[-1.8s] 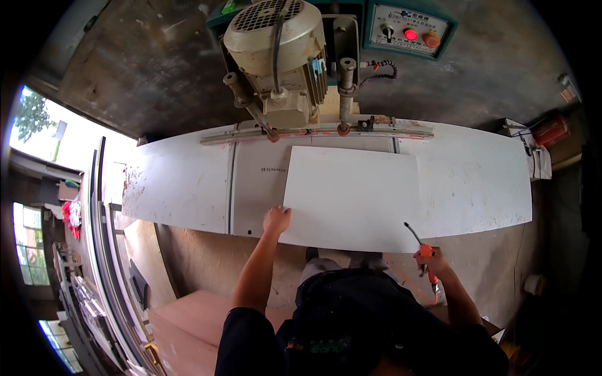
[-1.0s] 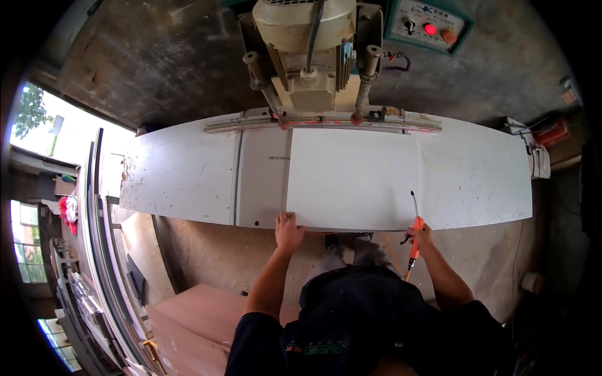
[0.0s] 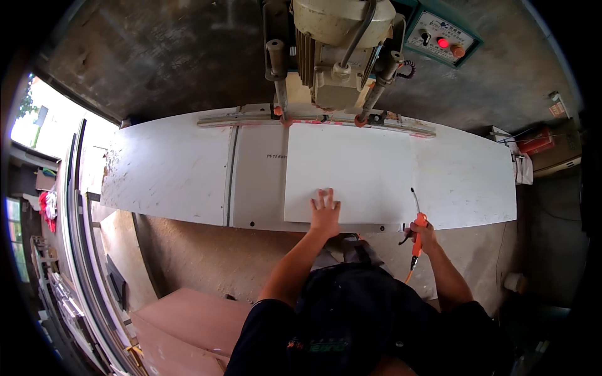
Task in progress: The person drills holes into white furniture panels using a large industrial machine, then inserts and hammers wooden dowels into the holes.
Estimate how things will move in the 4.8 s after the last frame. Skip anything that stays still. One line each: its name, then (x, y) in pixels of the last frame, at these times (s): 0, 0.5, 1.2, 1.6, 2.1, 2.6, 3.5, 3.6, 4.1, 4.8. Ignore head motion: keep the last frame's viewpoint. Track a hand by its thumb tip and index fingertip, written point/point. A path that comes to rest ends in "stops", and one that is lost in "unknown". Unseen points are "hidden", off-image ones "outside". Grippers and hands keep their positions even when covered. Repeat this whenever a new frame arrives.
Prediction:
white furniture panel: (352, 173) (352, 173) (355, 177) (356, 176) (351, 175) (347, 174) (329, 171) (322, 172) (288, 171) (288, 171)
orange air blow gun: (420, 226) (408, 248) (422, 224) (429, 225) (449, 221) (366, 240) (392, 204) (386, 204) (356, 201) (360, 201)
left hand: (335, 225)/(335, 201) (339, 218)/(343, 197) (334, 227)/(336, 200) (333, 227)/(335, 199) (335, 223)/(335, 196) (284, 231)/(269, 211) (276, 226)/(263, 204) (266, 226)/(253, 205) (241, 222)/(227, 203) (242, 223)/(229, 205)
right hand: (412, 224)/(412, 225) (400, 248)/(397, 251) (415, 226)/(418, 228) (422, 226)/(424, 232) (441, 221)/(442, 225) (363, 244)/(362, 242) (386, 205)/(386, 206) (378, 204)/(378, 205) (348, 201)/(349, 203) (351, 202)/(352, 201)

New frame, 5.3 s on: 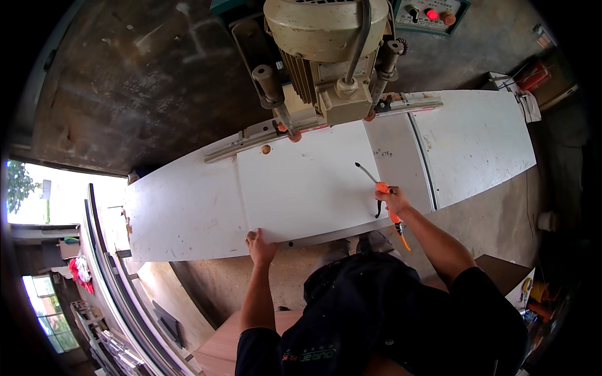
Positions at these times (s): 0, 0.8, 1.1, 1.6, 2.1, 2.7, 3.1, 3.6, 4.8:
white furniture panel: (308, 184) (312, 183) (311, 184) (309, 180) (307, 182) (312, 178) (312, 178) (296, 199) (326, 361)
orange air blow gun: (384, 192) (419, 219) (418, 214) (442, 219) (453, 231) (439, 200) (390, 175) (375, 206) hidden
left hand: (276, 243)/(259, 230) (345, 228)/(336, 196) (344, 228)/(335, 196) (333, 228)/(324, 195) (333, 227)/(325, 197) (350, 241)/(342, 227) (343, 259)/(331, 254) (330, 228)/(329, 230) outside
right hand: (376, 194)/(376, 195) (411, 217)/(407, 223) (410, 214)/(409, 220) (435, 220)/(439, 229) (448, 233)/(451, 241) (429, 212)/(433, 213) (382, 181)/(387, 183) (371, 209)/(371, 210) (297, 304)/(290, 311)

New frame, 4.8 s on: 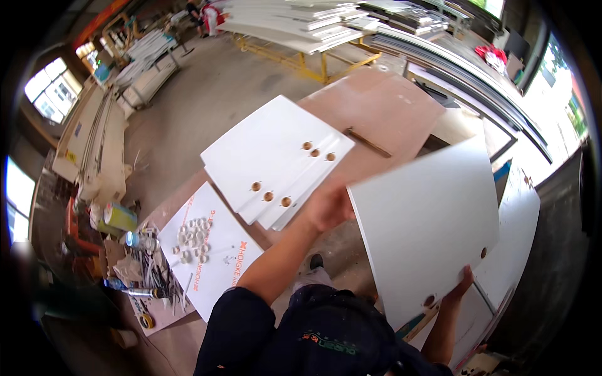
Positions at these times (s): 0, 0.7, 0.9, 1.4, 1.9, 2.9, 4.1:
white furniture panel: (428, 230) (263, 145) (260, 145) (261, 144) (263, 143) (257, 147) (257, 147)
wooden-handled hammer: (367, 143) (367, 143) (367, 143) (367, 143) (367, 143) (367, 143) (315, 151)
left hand: (352, 186)/(374, 197) (228, 186)/(229, 194) (238, 200)/(217, 195) (241, 211)/(224, 208) (251, 220)/(226, 211) (265, 231)/(237, 227) (227, 254)/(229, 257)
right hand: (465, 266)/(456, 248) (291, 157)/(288, 158) (313, 155)/(314, 154) (323, 141)/(320, 130) (331, 147)/(320, 126) (341, 154)/(327, 131) (338, 163)/(338, 170)

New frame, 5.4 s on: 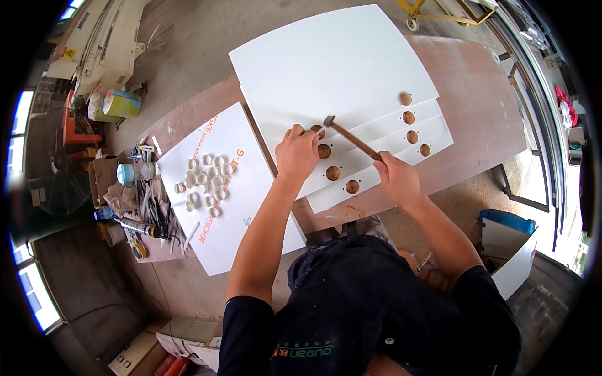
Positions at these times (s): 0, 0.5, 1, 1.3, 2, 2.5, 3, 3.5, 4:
wooden-handled hammer: (354, 139) (357, 133) (351, 138) (345, 133) (329, 137) (343, 136) (360, 155) (365, 150) (354, 154)
left hand: (315, 138)/(314, 137) (299, 141)/(297, 143) (299, 145)/(297, 147) (300, 144)/(297, 146) (295, 156)/(293, 158) (315, 160)/(313, 160) (326, 154)/(324, 156) (327, 156)/(324, 157) (309, 161)/(308, 160)
right hand: (379, 160)/(382, 158) (379, 156)/(383, 155) (380, 155)/(384, 153) (373, 160)/(371, 156) (362, 160)/(358, 147) (374, 161)/(370, 147) (384, 179)/(380, 166) (388, 179)/(385, 163) (382, 179)/(378, 164)

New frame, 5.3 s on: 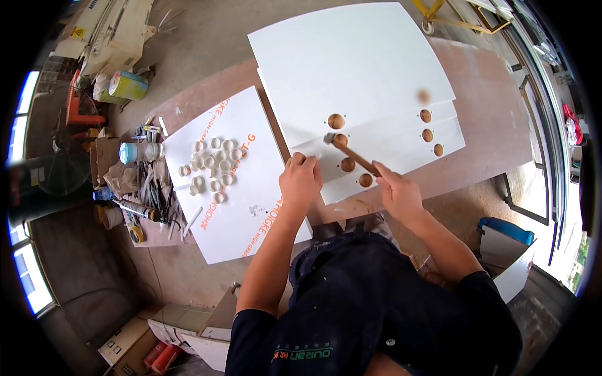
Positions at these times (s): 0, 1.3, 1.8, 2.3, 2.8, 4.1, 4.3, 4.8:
wooden-handled hammer: (353, 154) (386, 167) (379, 169) (367, 172) (370, 176) (391, 180) (390, 185) (395, 184)
left hand: (317, 164)/(316, 162) (348, 168)/(345, 168) (332, 171)/(330, 170) (333, 171)/(330, 171) (328, 176)/(327, 174) (366, 180)/(362, 181) (366, 181)/(364, 182) (350, 185)/(349, 183)
right hand: (381, 179)/(377, 163) (401, 196)/(401, 180) (401, 195)/(400, 180) (392, 197)/(391, 181) (390, 197)/(387, 181) (413, 202)/(413, 202) stops

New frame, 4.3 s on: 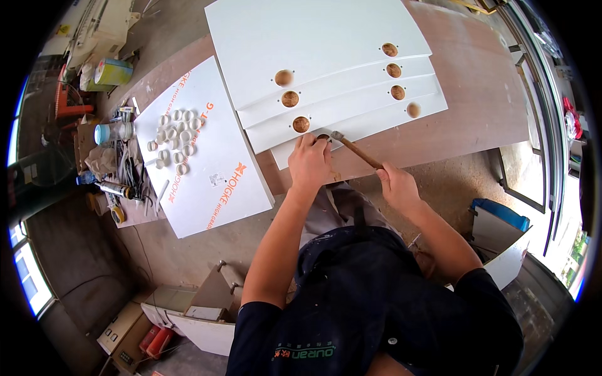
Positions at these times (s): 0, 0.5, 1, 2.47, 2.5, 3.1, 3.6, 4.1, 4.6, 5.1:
wooden-handled hammer: (357, 150) (361, 149) (367, 142) (347, 149) (346, 153) (400, 117) (418, 75) (419, 64) (414, 70) (414, 66)
left hand: (328, 146)/(325, 147) (310, 150)/(308, 148) (309, 151)/(308, 149) (292, 160)/(291, 159) (291, 161)/(290, 160) (327, 110)/(325, 109) (379, 58)/(377, 59) (381, 60)/(380, 60) (382, 62)/(382, 61) (365, 60)/(364, 61)
right hand: (382, 170)/(385, 172) (383, 169)/(388, 172) (386, 165)/(390, 167) (369, 170)/(371, 167) (369, 170)/(370, 167) (415, 148)/(413, 153) (441, 100)/(436, 103) (443, 89)/(439, 91) stops

